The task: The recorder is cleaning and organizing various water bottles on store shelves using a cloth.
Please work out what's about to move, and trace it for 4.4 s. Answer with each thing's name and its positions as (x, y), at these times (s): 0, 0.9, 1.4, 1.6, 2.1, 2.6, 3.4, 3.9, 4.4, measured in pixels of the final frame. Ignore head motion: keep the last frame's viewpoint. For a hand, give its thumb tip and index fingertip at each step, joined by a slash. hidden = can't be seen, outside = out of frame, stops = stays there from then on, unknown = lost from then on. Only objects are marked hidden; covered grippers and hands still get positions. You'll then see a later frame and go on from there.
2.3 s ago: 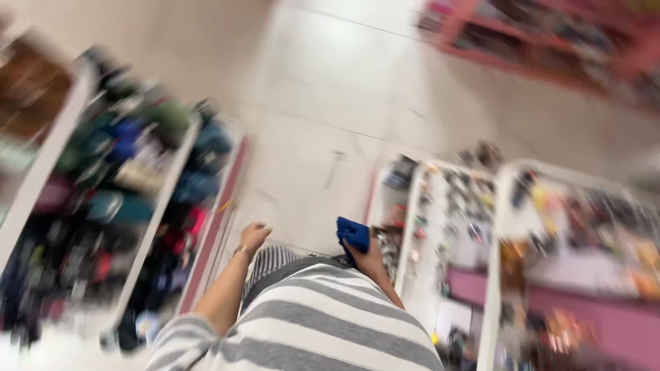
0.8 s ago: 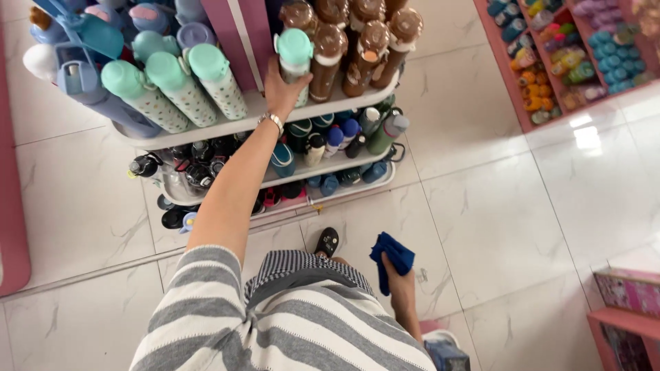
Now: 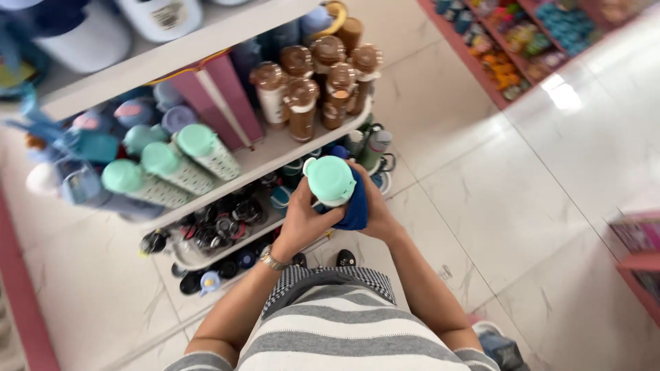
dark blue cloth: (354, 206) (352, 273) (369, 261) (370, 256) (359, 255) (374, 250) (368, 250) (377, 257) (374, 258)
mint green patterned bottle: (329, 189) (363, 262) (348, 268) (353, 265) (361, 235) (352, 222) (311, 175) (269, 127) (265, 120)
left hand: (342, 208)/(331, 173) (354, 264)/(359, 233) (325, 229)/(340, 201) (349, 254)/(355, 219) (371, 244)/(360, 198) (368, 239)/(364, 200) (346, 188)/(327, 153) (296, 125)/(271, 111) (292, 119)/(261, 109)
right hand: (332, 216)/(348, 162) (336, 273)/(364, 233) (375, 251)/(357, 230) (387, 236)/(362, 224) (335, 255)/(373, 211) (356, 259)/(373, 210) (359, 252)/(361, 237) (369, 257)/(371, 246) (368, 257)/(370, 248)

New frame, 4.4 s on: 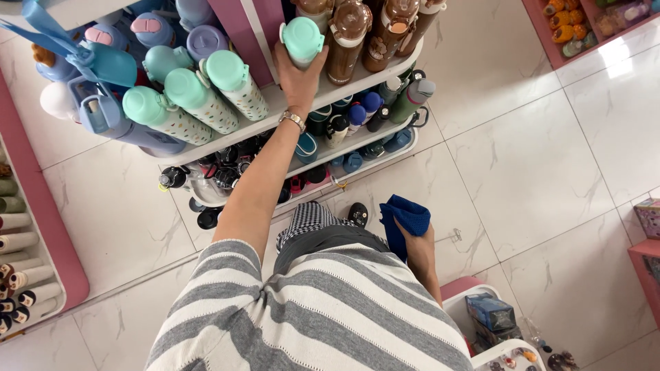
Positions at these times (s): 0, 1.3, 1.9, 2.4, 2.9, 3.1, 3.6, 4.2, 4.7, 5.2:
dark blue cloth: (403, 220) (401, 214) (401, 179) (377, 186) (392, 206) (386, 215) (405, 199) (382, 192) (390, 201) (394, 208)
mint green patterned bottle: (302, 52) (309, 69) stops
mint green patterned bottle: (236, 86) (249, 87) (339, 169) (402, 202) (401, 215) (384, 225) (349, 265) (289, 226) (225, 120) (240, 91)
left hand: (326, 51)/(290, 36) (277, 86)/(238, 92) (349, 177)/(325, 145) (368, 209)/(360, 153) (389, 185)/(371, 139) (372, 178)/(360, 144) (340, 188)/(337, 138) (351, 188)/(330, 141) (275, 100)/(237, 87) (274, 79)/(241, 71)
right hand: (397, 218)/(399, 208) (395, 215)/(397, 204) (373, 196)/(407, 137) (365, 191)/(378, 150) (362, 213)/(395, 157) (365, 227)/(380, 178) (391, 223)/(382, 169) (378, 185)/(372, 169) (384, 203)/(387, 188) (388, 208)/(392, 197)

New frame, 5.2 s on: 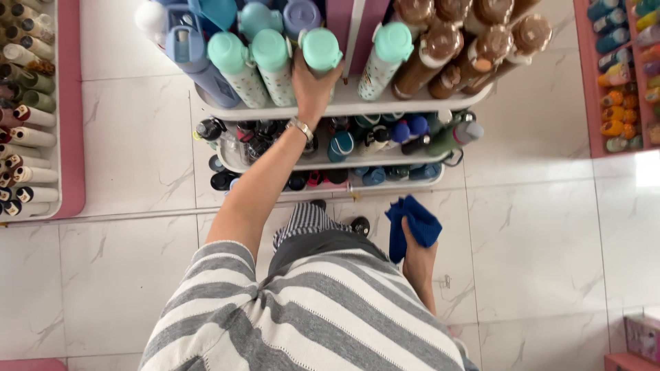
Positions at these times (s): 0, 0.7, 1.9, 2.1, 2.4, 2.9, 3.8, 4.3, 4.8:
dark blue cloth: (411, 223) (401, 215) (423, 238) (426, 238) (427, 232) (434, 209) (443, 237) (468, 234) (447, 239)
brown bottle with domed lid: (428, 60) (428, 60) (419, 56) (421, 68) (417, 90) (430, 183) (449, 217) (443, 210) (456, 225)
left hand: (343, 64)/(314, 45) (350, 93)/(306, 70) (433, 70)/(392, 52) (430, 82)/(398, 56) (430, 99)/(404, 63) (436, 206)/(429, 168) (447, 239)/(443, 185) (449, 230)/(442, 183) (454, 251)/(452, 197)
right hand: (407, 221)/(412, 212) (398, 214)/(402, 205) (421, 234)/(424, 227) (420, 235)/(425, 226) (417, 232)/(420, 220) (406, 201)/(460, 173) (406, 230)/(455, 194) (492, 233)/(464, 199) (468, 209)/(450, 190)

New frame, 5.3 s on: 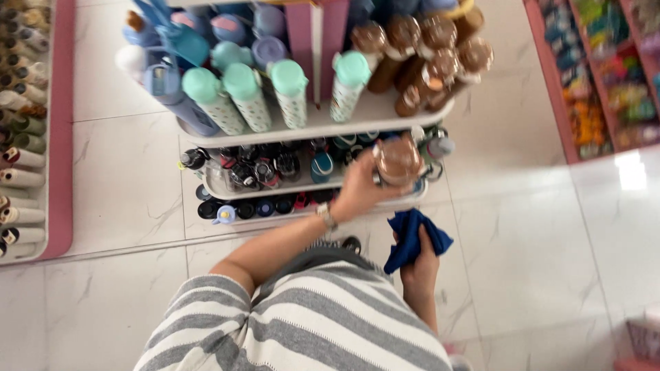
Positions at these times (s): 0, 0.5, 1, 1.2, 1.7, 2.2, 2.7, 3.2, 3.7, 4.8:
dark blue cloth: (416, 236) (418, 244) (418, 243) (416, 242) (413, 239) (412, 236) (401, 230) (367, 227) (363, 231) (288, 241)
brown bottle with domed lid: (396, 166) (394, 79) (383, 72) (385, 70) (389, 70) (380, 69) (397, 83) stops
periwinkle blue bottle with loop handle: (180, 99) (180, 99) (180, 99) (180, 99) (180, 99) (180, 99) (180, 99) (180, 99) (189, 80) (274, 217)
left hand: (406, 193)/(397, 154) (401, 101)/(378, 73) (393, 89)/(370, 79) (395, 88)/(364, 77) (397, 90)/(363, 74) (392, 94)/(355, 79) (323, 133)/(302, 119) (192, 110)/(142, 105) (213, 103)/(178, 86) (283, 239)/(265, 203)
right hand: (423, 230)/(417, 222) (423, 237)/(419, 230) (422, 236)/(418, 231) (421, 235)/(415, 230) (419, 233)/(412, 229) (418, 229)/(411, 225) (407, 223)/(401, 219) (370, 219)/(365, 216) (365, 223)/(360, 220) (272, 247)/(297, 202)

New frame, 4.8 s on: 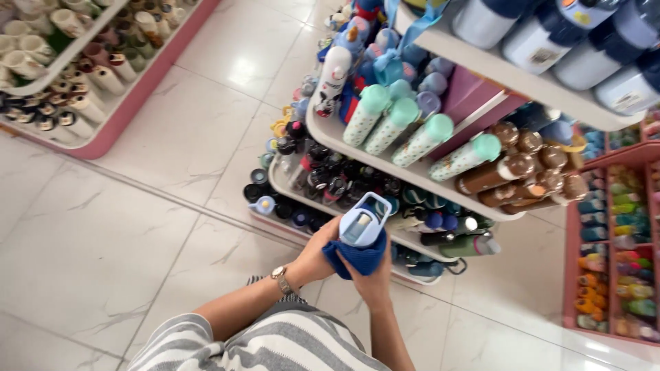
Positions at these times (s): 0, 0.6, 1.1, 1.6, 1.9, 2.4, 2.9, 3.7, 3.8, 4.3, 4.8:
dark blue cloth: (357, 256) (349, 285) (275, 244) (228, 193) (250, 188) (215, 177) (280, 176) (318, 200) (322, 202) (333, 200) (333, 201)
periwinkle blue bottle with loop handle: (362, 229) (342, 262) (214, 193) (142, 147) (134, 143) (182, 128) (243, 108) (346, 87) (349, 84) (364, 87) (354, 100)
white cartoon print bottle: (332, 80) (332, 80) (332, 80) (332, 80) (332, 80) (332, 80) (332, 80) (332, 80) (332, 80) (332, 80) (358, 62)
left hand: (357, 251)/(356, 215) (313, 303)/(343, 235) (225, 197)/(239, 176) (137, 145)/(158, 133) (160, 172)/(168, 134) (206, 161)/(211, 124) (253, 143)/(260, 116) (358, 117)/(350, 85) (361, 115)/(353, 83) (360, 119)/(352, 86) (361, 98)/(359, 70)
right hand: (341, 254)/(379, 226) (327, 287)/(356, 245) (261, 254)/(280, 216) (246, 173)/(221, 162) (262, 171)/(245, 162) (199, 177)/(231, 137) (269, 181)/(292, 157) (311, 194)/(325, 191) (316, 196)/(328, 195) (328, 194)/(336, 192) (328, 197)/(335, 193)

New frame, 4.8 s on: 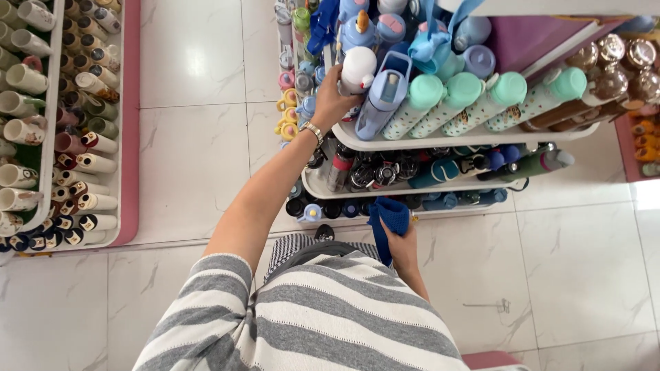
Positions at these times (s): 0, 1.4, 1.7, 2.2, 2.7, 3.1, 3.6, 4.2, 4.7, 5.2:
dark blue cloth: (388, 221) (313, 200) (306, 217) (302, 198) (215, 194) (185, 185) (266, 201) (294, 205) (296, 207) (291, 198)
white cartoon print bottle: (355, 74) (294, 178) (270, 184) (238, 178) (158, 157) (157, 158) (200, 116) (329, 112) (348, 115) (337, 125)
left hand: (361, 97)/(344, 67) (307, 200)/(303, 166) (284, 198)/(275, 156) (254, 198)/(243, 160) (173, 174)/(176, 156) (174, 183)/(179, 150) (202, 134)/(208, 103) (331, 135)/(333, 95) (348, 136)/(345, 97) (301, 80)/(297, 46)
right hand: (381, 219)/(384, 210) (296, 207)/(309, 150) (298, 228)/(299, 178) (317, 174)/(301, 168) (206, 197)/(220, 165) (173, 193)/(191, 144) (265, 196)/(276, 185) (292, 202)/(308, 196) (294, 203)/(308, 197) (289, 193)/(300, 190)

